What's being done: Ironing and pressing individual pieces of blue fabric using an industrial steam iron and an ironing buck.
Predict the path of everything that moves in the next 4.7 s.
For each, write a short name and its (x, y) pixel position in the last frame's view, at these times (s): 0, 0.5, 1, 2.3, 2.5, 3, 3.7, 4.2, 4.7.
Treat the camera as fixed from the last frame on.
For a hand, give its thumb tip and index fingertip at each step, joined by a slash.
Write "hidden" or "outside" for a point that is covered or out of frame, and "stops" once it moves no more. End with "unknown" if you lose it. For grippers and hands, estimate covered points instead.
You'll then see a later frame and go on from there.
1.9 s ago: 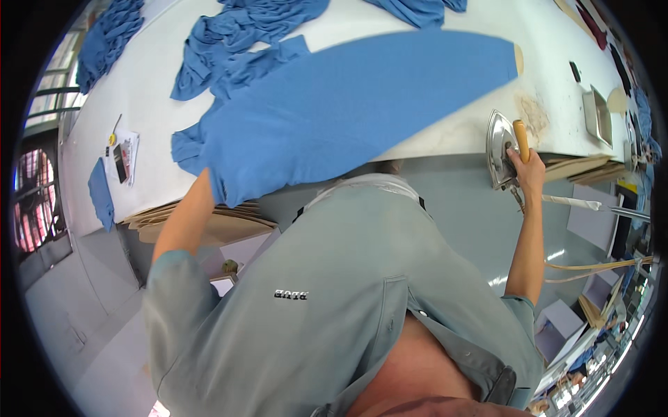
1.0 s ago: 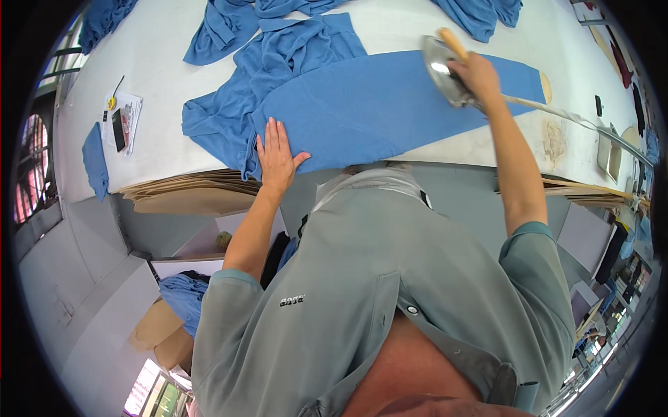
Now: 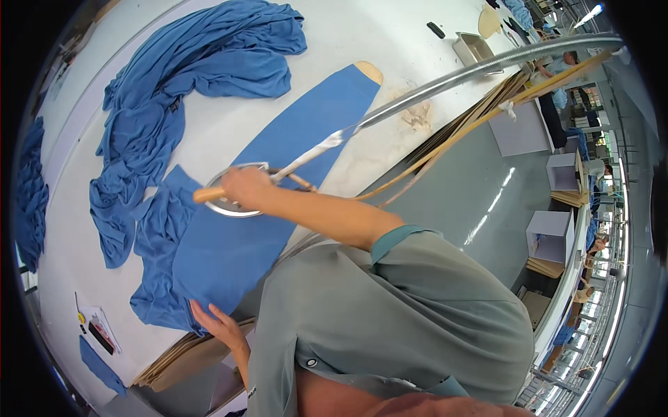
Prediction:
steam iron with wooden handle: (236, 192) (370, 79) (410, 91) (424, 100) stops
wooden sleeve board: (269, 182) (269, 182) (269, 182) (144, 148) (196, 150) (265, 187) (233, 114) (277, 102) (248, 127)
blue long-sleeved shirt: (214, 245) (214, 245) (214, 245) (149, 228) (173, 187) (226, 194) (185, 110) (196, 161) (161, 272)
left hand: (210, 305)/(193, 298) (326, 128)/(323, 105) (365, 103)/(360, 85) (156, 219)/(142, 218) (101, 326)/(100, 311) (206, 321)/(217, 324) (225, 294)/(246, 284) (163, 222)/(164, 224) (235, 289)/(250, 276)
right hand: (235, 193)/(237, 186) (370, 77)/(383, 78) (415, 86)/(427, 88) (263, 109)/(263, 102) (288, 104)/(277, 100) (337, 179)/(340, 163) (270, 177)/(263, 161) (342, 134)/(343, 141) (370, 102)/(370, 119)

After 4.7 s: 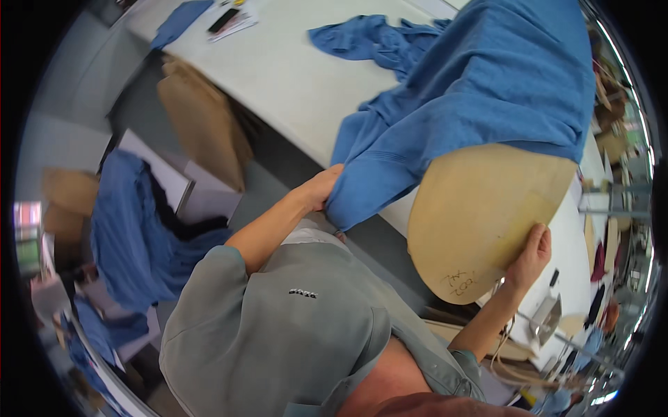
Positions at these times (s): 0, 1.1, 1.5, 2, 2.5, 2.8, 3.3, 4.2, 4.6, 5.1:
wooden sleeve board: (501, 156) (213, 187) (269, 203) (377, 180) (400, 157) (400, 157) (400, 157) (400, 157) (414, 196) (403, 234)
blue long-sleeved shirt: (470, 99) (128, 285) (139, 239) (130, 193) stops
blue long-sleeved shirt: hidden hidden hidden (388, 46) (411, 57) (383, 60) (354, 95) (322, 13) (345, 89) (340, 93)
left hand: (355, 160)/(364, 175) (153, 326)/(165, 317) (176, 310)/(182, 308) (227, 223)/(228, 224) (274, 178)/(276, 183) (329, 118)/(342, 127) (293, 135)/(300, 117) (236, 75)/(248, 69) (316, 171)/(314, 167) (367, 126)/(374, 120)
right hand: (541, 226)/(529, 233) (210, 151)/(223, 153) (349, 164)/(374, 178) (439, 214)/(440, 231) (429, 104)/(433, 93) (347, 129)/(346, 122) (416, 87)/(411, 103) outside (421, 185)/(440, 177) (424, 291)/(424, 306)

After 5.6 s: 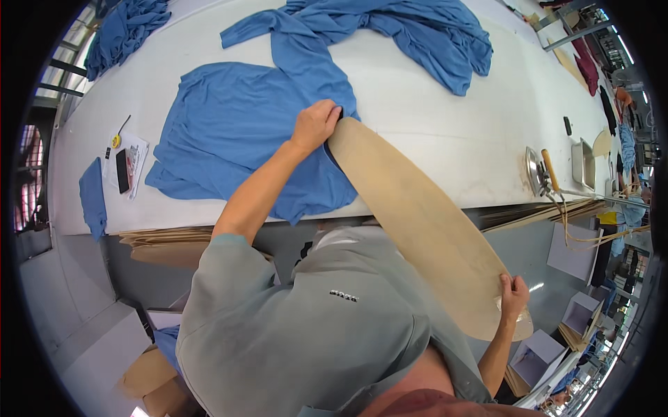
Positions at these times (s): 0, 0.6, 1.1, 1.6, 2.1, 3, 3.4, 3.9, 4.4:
wooden sleeve board: (428, 224) (428, 24) outside outside (407, 47) (392, 102) (324, 94) (220, 69) (381, 149)
blue long-sleeved shirt: (256, 136) outside outside outside (396, 76) (378, 141) (317, 132) (172, 130) (341, 163)
left hand: (336, 110)/(332, 111) (453, 93)/(446, 83) (163, 23)/(164, 19) (262, 112)/(259, 104) (319, 166)/(309, 150) (307, 199)/(307, 195) (252, 231)/(252, 225) (42, 228)/(43, 217) (276, 120)/(272, 117)
right hand: (504, 273)/(509, 288) (463, 53)/(455, 61) outside (378, 32)/(376, 27) (455, 80)/(443, 81) (432, 144)/(418, 149) (379, 135)/(359, 137) (230, 201)/(232, 213) (387, 186)/(384, 197)

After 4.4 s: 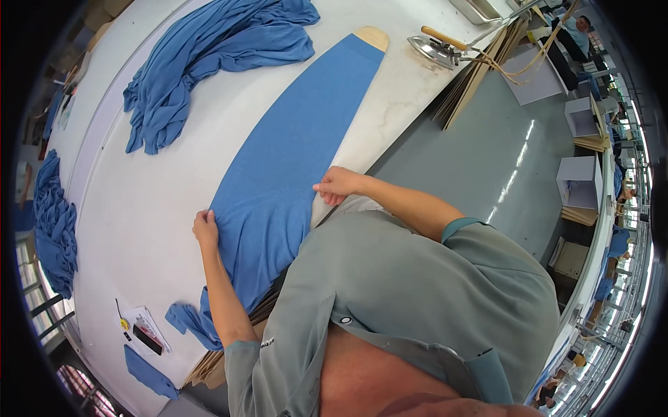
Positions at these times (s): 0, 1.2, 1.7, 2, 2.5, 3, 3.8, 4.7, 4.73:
steam iron with wooden handle: (436, 49) (436, 49) (436, 49) (436, 49) (436, 49) (436, 49) (440, 69) (243, 207) (240, 204)
blue long-sleeved shirt: (271, 198) (288, 159) (290, 157) (294, 165) (297, 153) (294, 159) (283, 182) (257, 236) (257, 236)
right hand: (318, 182)/(325, 191) (377, 33)/(384, 35) (354, 36)/(362, 38) (367, 33)/(377, 36) (383, 54)/(389, 57) (356, 42)/(365, 34) (442, 66)/(453, 65) (247, 196)/(251, 180) (243, 194)/(247, 178)

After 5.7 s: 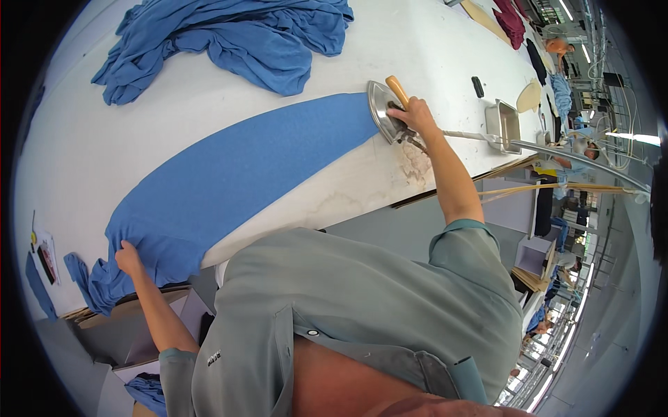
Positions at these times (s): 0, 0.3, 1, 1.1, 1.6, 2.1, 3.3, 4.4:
steam iron with wooden handle: (389, 111) (411, 155) (383, 177) (326, 172) (143, 269) (260, 179) (146, 264) (382, 125)
blue long-sleeved shirt: (204, 198) (196, 196) (170, 216) (173, 210) (162, 206) (184, 208) (190, 180) (190, 180)
left hand: (124, 241)/(119, 251) (108, 229)/(113, 233) (109, 230)/(108, 228) (123, 221)/(116, 229) (121, 217)/(114, 218) (111, 226)/(108, 229) (117, 168)/(111, 162) (315, 78)/(309, 79)
right hand: (395, 110)/(410, 114) (420, 146)/(429, 154) (402, 162)/(410, 173) (349, 153)/(365, 154) (163, 247)/(165, 230) (281, 166)/(298, 162) (138, 261)/(141, 260) (359, 120)/(360, 123)

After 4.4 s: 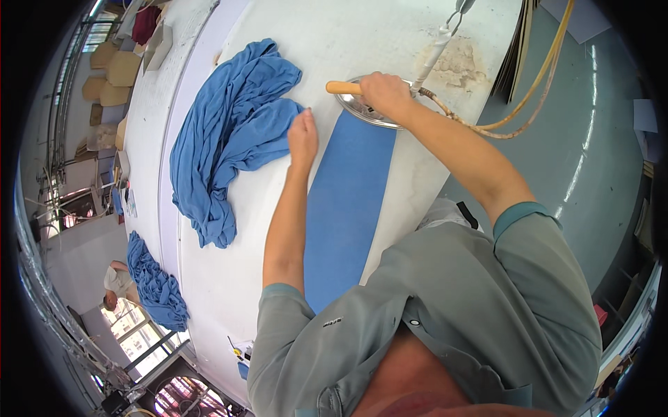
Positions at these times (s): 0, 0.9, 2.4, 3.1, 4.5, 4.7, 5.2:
steam iron with wooden handle: (367, 100) (363, 113) (462, 118) stops
wooden sleeve board: (344, 203) (344, 203) (257, 188) (361, 176) (485, 129) (467, 149) (344, 193)
blue long-sleeved shirt: (339, 219) (339, 219) (236, 225) (316, 214) (284, 202) (284, 211) (292, 266)
left hand: (307, 113)/(310, 113) (286, 295)/(284, 292) (245, 308)/(243, 298) (348, 320)/(346, 310) (308, 251)/(304, 252) (313, 264)/(307, 263) (329, 287)/(326, 281)
right hand: (370, 97)/(375, 96) (367, 93)/(376, 81) (274, 221)/(253, 228) (414, 182)/(378, 168) (541, 231)/(535, 204) (531, 212)/(523, 194) (370, 269)/(363, 270)

